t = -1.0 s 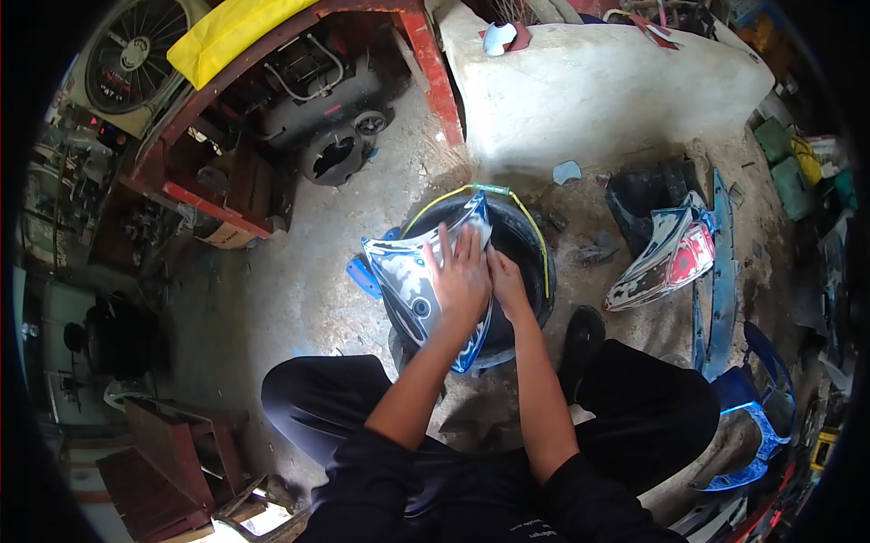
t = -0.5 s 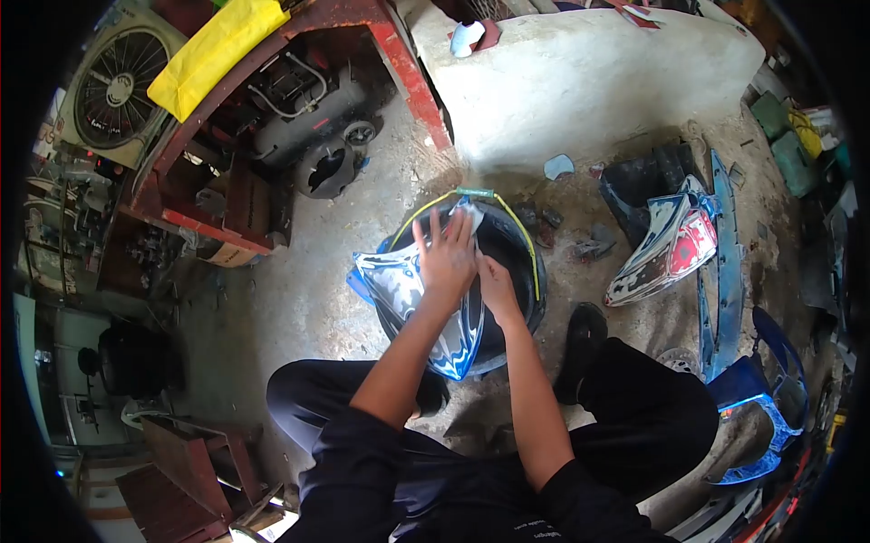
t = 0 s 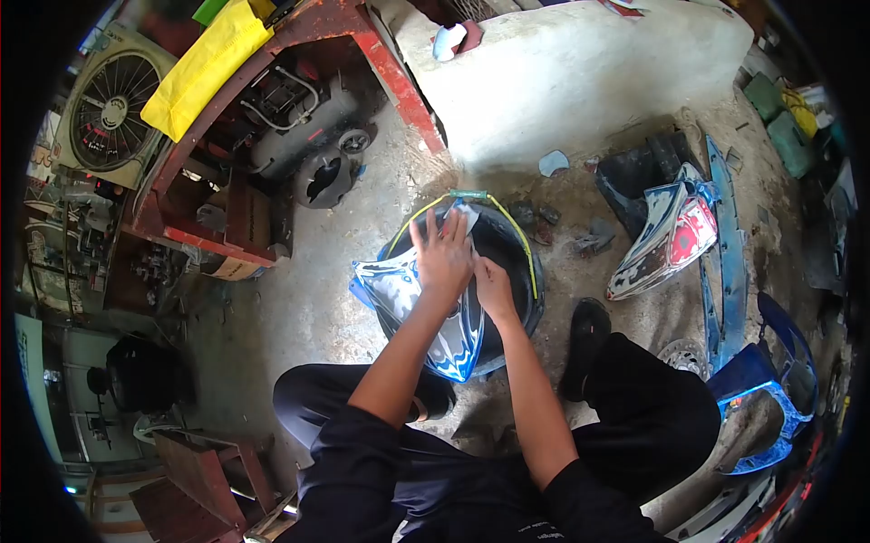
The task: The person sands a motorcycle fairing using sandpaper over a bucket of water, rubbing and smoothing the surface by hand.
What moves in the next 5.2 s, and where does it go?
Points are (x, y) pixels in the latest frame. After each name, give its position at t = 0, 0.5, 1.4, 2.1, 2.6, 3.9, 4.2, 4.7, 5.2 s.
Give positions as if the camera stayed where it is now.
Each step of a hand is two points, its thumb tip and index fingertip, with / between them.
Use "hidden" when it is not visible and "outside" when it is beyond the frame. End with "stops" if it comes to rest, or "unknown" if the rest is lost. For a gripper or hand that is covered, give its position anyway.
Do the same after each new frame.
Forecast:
small pale sandpaper piece: (459, 221) (460, 224) (458, 224) (457, 238) (448, 260) (433, 311) (428, 311) (447, 327) (434, 303)
left hand: (466, 245)/(461, 219) (465, 244)/(460, 218) (464, 241)/(459, 214) (466, 253)/(456, 227) (456, 277)/(449, 247) (450, 322)/(429, 296) (448, 327)/(423, 301) (465, 342)/(437, 317) (452, 314)/(423, 288)

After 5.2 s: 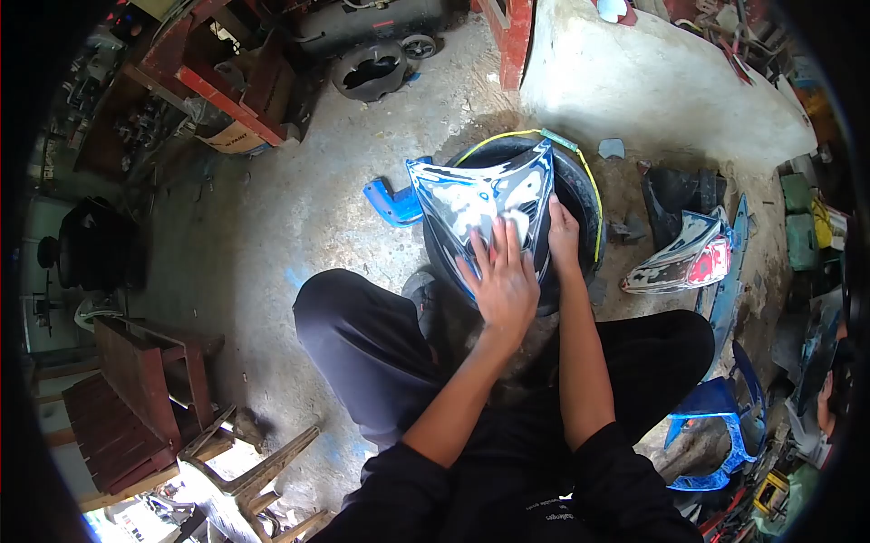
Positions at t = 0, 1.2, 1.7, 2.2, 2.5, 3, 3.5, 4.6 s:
small pale sandpaper piece: (511, 231) (503, 253) (480, 212) (503, 231) (485, 191) (506, 211) (510, 222) (464, 182)
left hand: (525, 248)/(505, 211) (517, 275)/(499, 240) (501, 236)/(483, 205) (515, 259)/(504, 224) (510, 220)/(490, 188) (524, 230)/(504, 202) (528, 242)/(506, 209) (502, 202)/(465, 179)
right hand: (552, 195)/(537, 205) (555, 197)/(539, 206) (559, 204)/(543, 215) (560, 179)/(574, 163) (535, 183)/(536, 164) stops

